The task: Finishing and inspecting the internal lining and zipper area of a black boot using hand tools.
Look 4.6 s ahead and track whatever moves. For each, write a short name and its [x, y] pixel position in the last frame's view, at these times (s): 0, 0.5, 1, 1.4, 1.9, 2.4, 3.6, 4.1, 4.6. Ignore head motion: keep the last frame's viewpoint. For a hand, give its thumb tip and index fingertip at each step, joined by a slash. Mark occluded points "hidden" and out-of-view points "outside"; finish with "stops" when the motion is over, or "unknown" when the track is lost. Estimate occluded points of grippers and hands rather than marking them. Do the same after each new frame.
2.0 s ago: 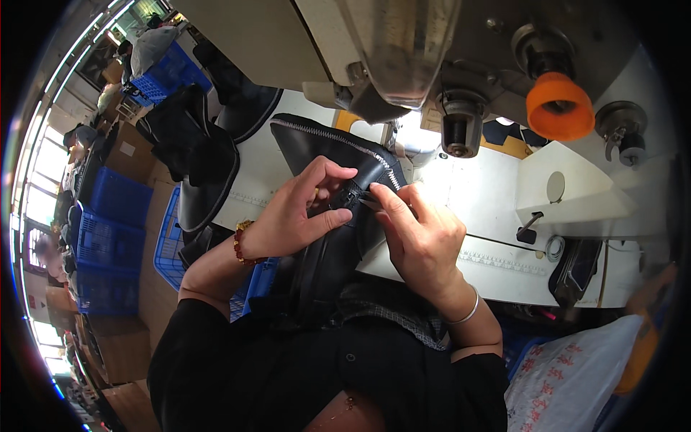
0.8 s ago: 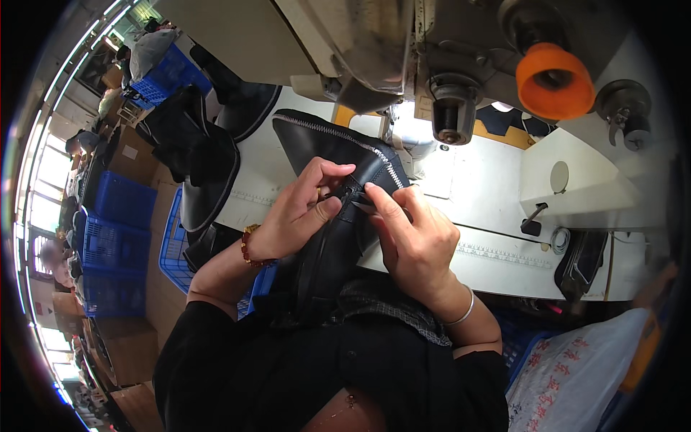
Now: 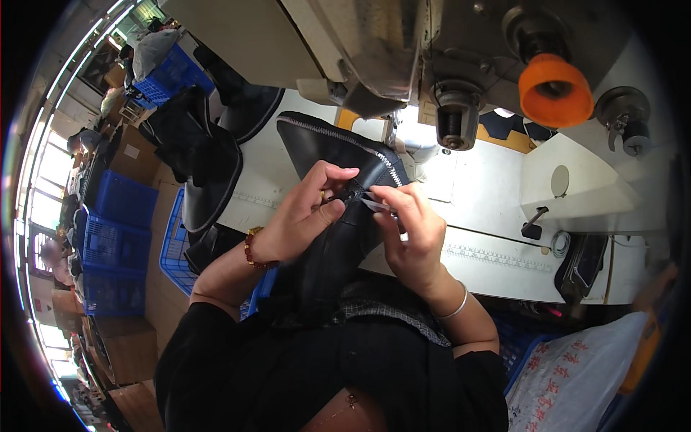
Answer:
black leather boot upper with zipper: [339, 199] [338, 198] [338, 197] [339, 198] [340, 198] [340, 198] [345, 198] [351, 203] [353, 205]
metal thread snips: [381, 207] [375, 213] [372, 212] [380, 206] [374, 211] [373, 210] [372, 226] [403, 228] [440, 235]
left hand: [346, 203]/[354, 171] [345, 202]/[353, 170] [344, 202]/[352, 170] [346, 202]/[354, 173] [342, 202]/[353, 174] [342, 201]/[352, 173] [363, 214]/[379, 192] [359, 209]/[371, 188] [357, 207]/[370, 188]
right hand: [373, 214]/[374, 185] [379, 222]/[375, 188] [378, 217]/[374, 189] [372, 214]/[374, 185] [378, 217]/[374, 187] [378, 217]/[374, 189] [365, 224]/[370, 198] [375, 219]/[383, 205] [414, 216]/[421, 221]

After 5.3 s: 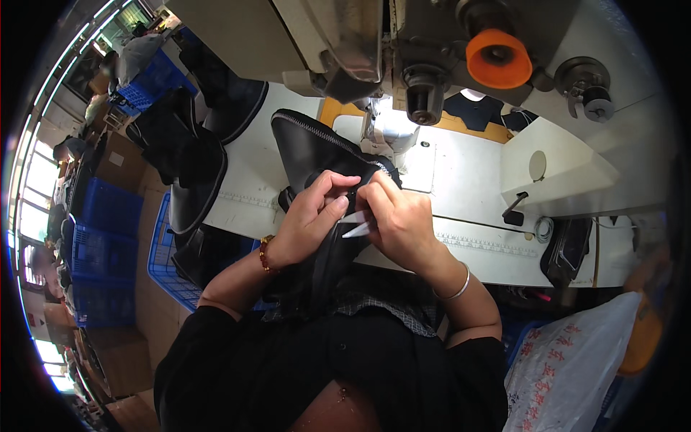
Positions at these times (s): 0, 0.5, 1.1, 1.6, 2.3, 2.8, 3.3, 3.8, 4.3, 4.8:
metal thread snips: [363, 224] [379, 208] [376, 212] [376, 209] [378, 213] [385, 218] [376, 213] [374, 211] [372, 209] [409, 209]
right hand: [363, 208]/[364, 202] [376, 218]/[380, 189] [375, 222]/[376, 189] [377, 220]/[376, 190] [373, 218]/[374, 188] [370, 223]/[374, 194] [373, 220]/[374, 189] [373, 220]/[374, 189] [370, 217]/[372, 189] [381, 206]/[389, 180]

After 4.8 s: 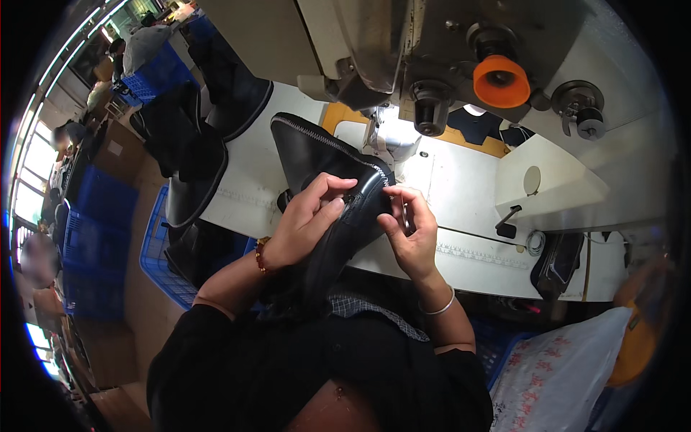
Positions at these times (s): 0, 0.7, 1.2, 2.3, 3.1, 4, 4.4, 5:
black leather boot upper with zipper: [334, 200] [331, 201] [321, 206] [302, 205] [301, 202] [311, 198] stops
metal thread snips: [406, 217] [388, 221] [368, 219] [335, 202] [335, 204] [350, 210] [356, 200] [368, 215]
left hand: [339, 203]/[353, 183] [336, 204]/[349, 183] [335, 176]/[340, 173] [310, 201]/[313, 186] [309, 192]/[307, 185] [321, 207]/[315, 178] [321, 205]/[318, 178] [323, 208]/[322, 180]
right hand: [379, 213]/[388, 188] [376, 219]/[389, 207] [356, 228]/[372, 211] [326, 207]/[342, 192] [326, 207]/[340, 194] [348, 217]/[347, 184] [350, 216]/[334, 194] [357, 222]/[337, 206]

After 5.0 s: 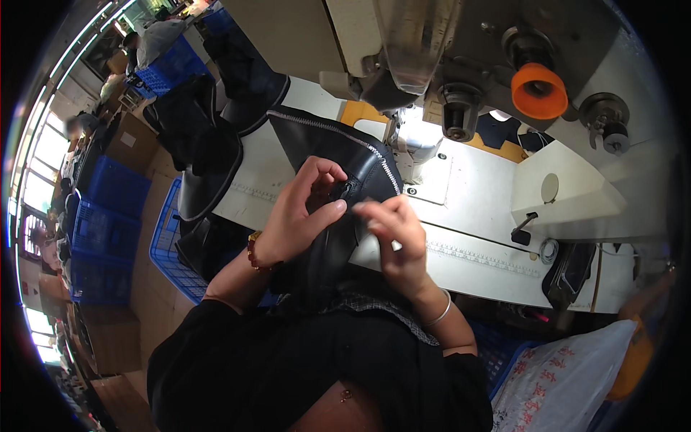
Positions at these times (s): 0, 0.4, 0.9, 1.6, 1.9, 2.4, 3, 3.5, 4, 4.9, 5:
black leather boot upper with zipper: [331, 194] [331, 195] [330, 193] [331, 194] [329, 194] [330, 195] [330, 196] [328, 195] [328, 194] [244, 218] [240, 214]
metal thread snips: [384, 216] [375, 208] [373, 209] [375, 202] [381, 207] [372, 201] [384, 210] [369, 210] [368, 208] [316, 222] [283, 215]
left hand: [340, 207]/[339, 179] [339, 206]/[338, 179] [337, 204]/[337, 175] [338, 207]/[338, 178] [338, 207]/[339, 179] [337, 207]/[337, 178] [337, 207]/[339, 178] [334, 205]/[336, 177] [334, 205]/[336, 176] [222, 208]/[217, 167] [247, 276]/[205, 191]
right hand: [373, 223]/[354, 206] [372, 217]/[375, 190] [369, 219]/[371, 190] [370, 215]/[353, 194] [378, 209]/[366, 188] [367, 220]/[354, 194] [380, 211]/[374, 184] [366, 217]/[378, 199] [363, 216]/[376, 198] [285, 224]/[305, 214] [255, 220]/[271, 210]

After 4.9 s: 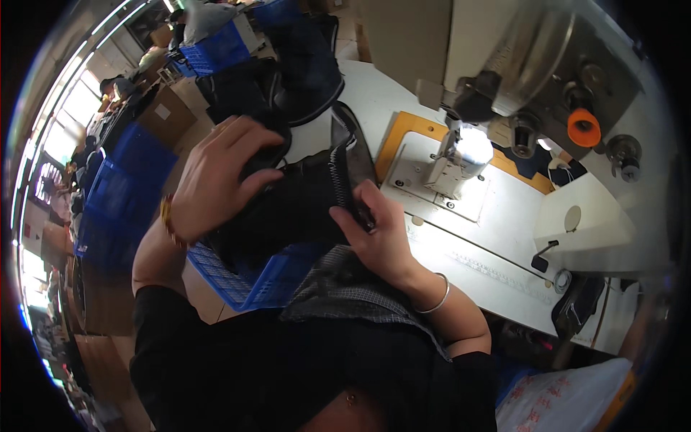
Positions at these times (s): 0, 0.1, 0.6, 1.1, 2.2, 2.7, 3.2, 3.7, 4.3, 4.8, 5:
black leather boot upper with zipper: [297, 200] [293, 196] [323, 245] [324, 229] [390, 286] [391, 285] [387, 283] [386, 284] [393, 289] [395, 293] [397, 295]
metal thread snips: [365, 216] [335, 204] [303, 199] [354, 237] [434, 262] [430, 259] [432, 260] [432, 274] [411, 283] [425, 283] [430, 288]
left hand: [276, 187]/[279, 146] [287, 258]/[264, 166] [290, 221]/[294, 172] [309, 162]/[311, 161] [385, 207]/[391, 217] [389, 210]/[395, 221] [387, 210]/[395, 222] [388, 209]/[394, 218] [396, 215]/[397, 224] [403, 222]/[404, 226] [407, 226]/[410, 231]
right hand: [335, 213]/[356, 206] [306, 204]/[324, 197] [298, 206]/[285, 200] [364, 225]/[360, 219] [433, 274]/[446, 253] [438, 264]/[443, 264] [431, 271]/[443, 260] [433, 268]/[439, 260] [418, 268]/[422, 263] [433, 274]/[436, 266] [437, 276]/[438, 267]

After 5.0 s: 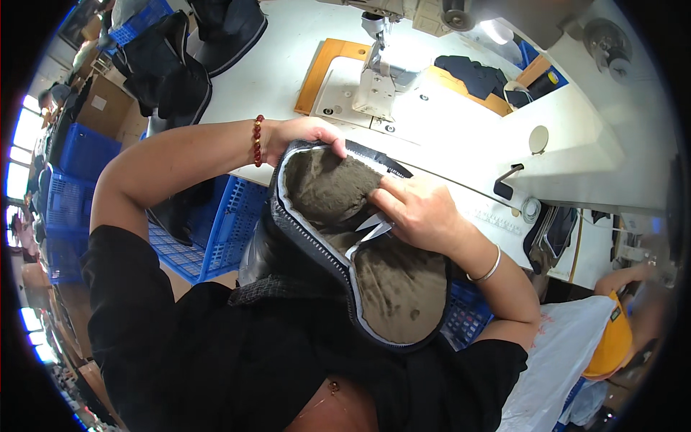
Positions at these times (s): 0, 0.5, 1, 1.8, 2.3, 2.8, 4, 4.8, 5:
black leather boot upper with zipper: [341, 238] [279, 189] [277, 147] [270, 158] [266, 163] [261, 167] [281, 134] [293, 128] [301, 127]
metal thread snips: [378, 226] [335, 198] [289, 168] [317, 151] hidden hidden [340, 225] [379, 232] [383, 171]
left hand: [342, 157]/[346, 163] [259, 91]/[283, 80] [263, 56]/[282, 39] [293, 67]/[300, 56] [295, 70]/[301, 61] [276, 72]/[285, 64] [285, 203]/[280, 165] [291, 159]/[297, 145] [304, 168]/[311, 157]
right hand: [384, 211]/[384, 201] [298, 135]/[296, 124] [297, 161]/[299, 145] [328, 112]/[324, 100] [330, 117]/[325, 107] [316, 135]/[302, 116] [340, 208]/[317, 170] [338, 216]/[350, 179] [353, 166]/[362, 142]

